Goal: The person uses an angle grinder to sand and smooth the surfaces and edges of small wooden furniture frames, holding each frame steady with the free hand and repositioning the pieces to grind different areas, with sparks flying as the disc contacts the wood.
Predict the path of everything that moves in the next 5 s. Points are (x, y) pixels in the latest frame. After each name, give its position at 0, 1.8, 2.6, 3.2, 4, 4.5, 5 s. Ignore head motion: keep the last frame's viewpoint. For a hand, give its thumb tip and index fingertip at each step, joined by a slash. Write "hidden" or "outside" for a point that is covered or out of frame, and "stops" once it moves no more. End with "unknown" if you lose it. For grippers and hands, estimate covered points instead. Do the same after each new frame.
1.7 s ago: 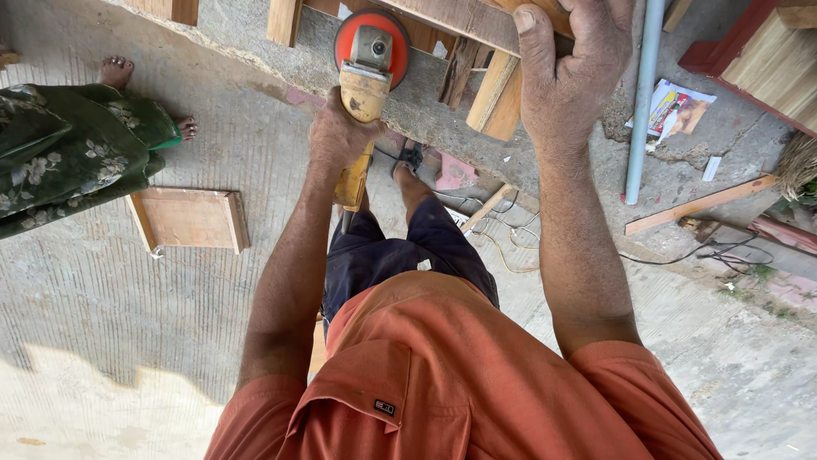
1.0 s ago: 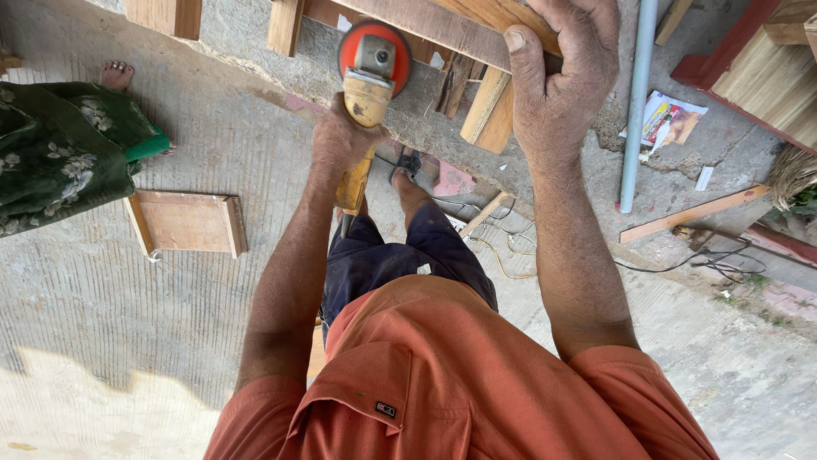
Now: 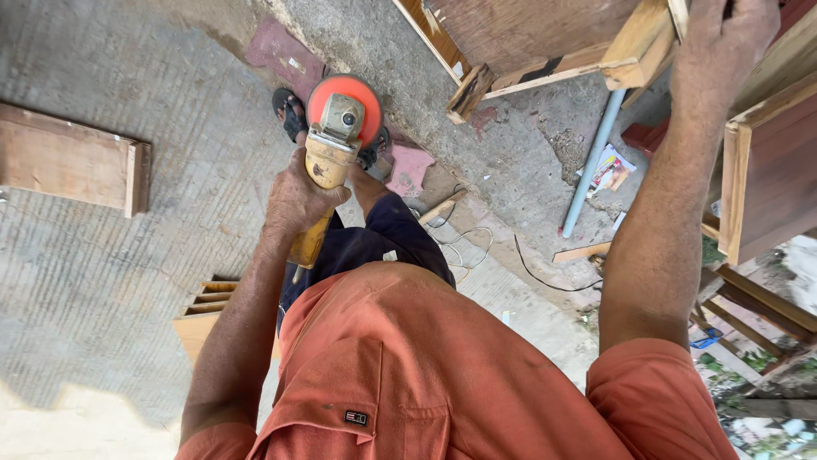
yellow angle grinder with orange disc: (328, 162) (295, 174) (272, 178) (283, 185) (417, 84) (423, 58) (425, 51)
small wooden furniture frame with plywood panels: (549, 32) (567, 20) (507, 17) (471, 15) (533, 95) hidden hidden
left hand: (345, 193)/(313, 155) (317, 202)/(285, 170) (299, 207)/(269, 178) (306, 214)/(275, 181) (447, 115)/(422, 60) (460, 85)/(432, 22) (461, 80)/(432, 15)
right hand: outside (590, 47)/(622, 29) unknown

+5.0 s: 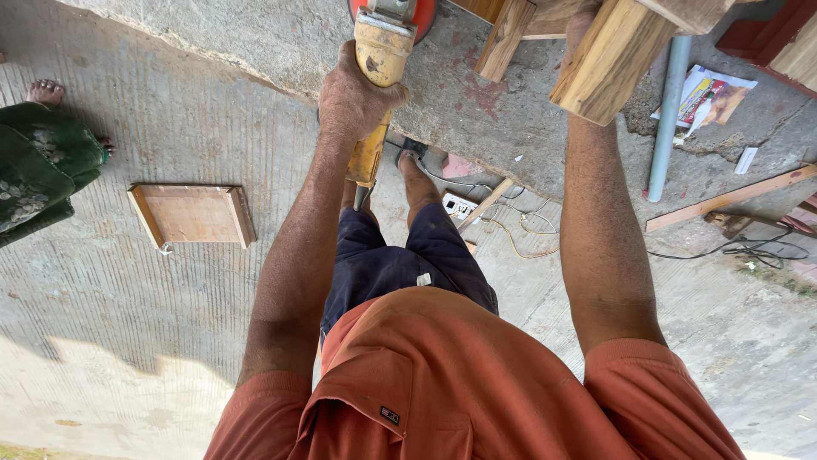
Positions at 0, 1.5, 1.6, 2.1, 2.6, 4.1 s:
yellow angle grinder with orange disc: (380, 56) (387, 53) (386, 51) (390, 53) (416, 74) (376, 158)
small wooden furniture frame with plywood panels: hidden (559, 0) outside outside outside outside
left hand: (434, 73)/(378, 9) (431, 78)/(376, 15) (433, 73)/(376, 11) (440, 78)/(388, 17) (448, 104)/(409, 44) (399, 191)/(363, 149)

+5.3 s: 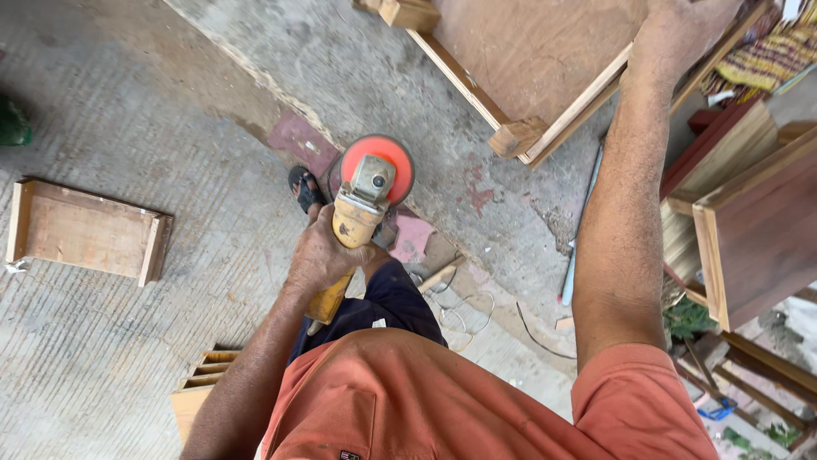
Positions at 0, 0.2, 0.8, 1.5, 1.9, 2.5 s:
yellow angle grinder with orange disc: (355, 222) (335, 229) (334, 249) (354, 244) (329, 244) (322, 247)
small wooden furniture frame with plywood panels: (536, 54) (545, 8) (572, 66) (537, 117) (494, 127) (463, 78)
left hand: (370, 253)/(340, 208) (348, 261)/(323, 223) (347, 276)/(323, 238) (364, 277)/(344, 239) (347, 270)/(317, 240) (340, 277)/(312, 243)
right hand: outside outside (651, 98)/(684, 84) (631, 158)/(661, 121) (484, 172)/(515, 111) (543, 129)/(612, 114)

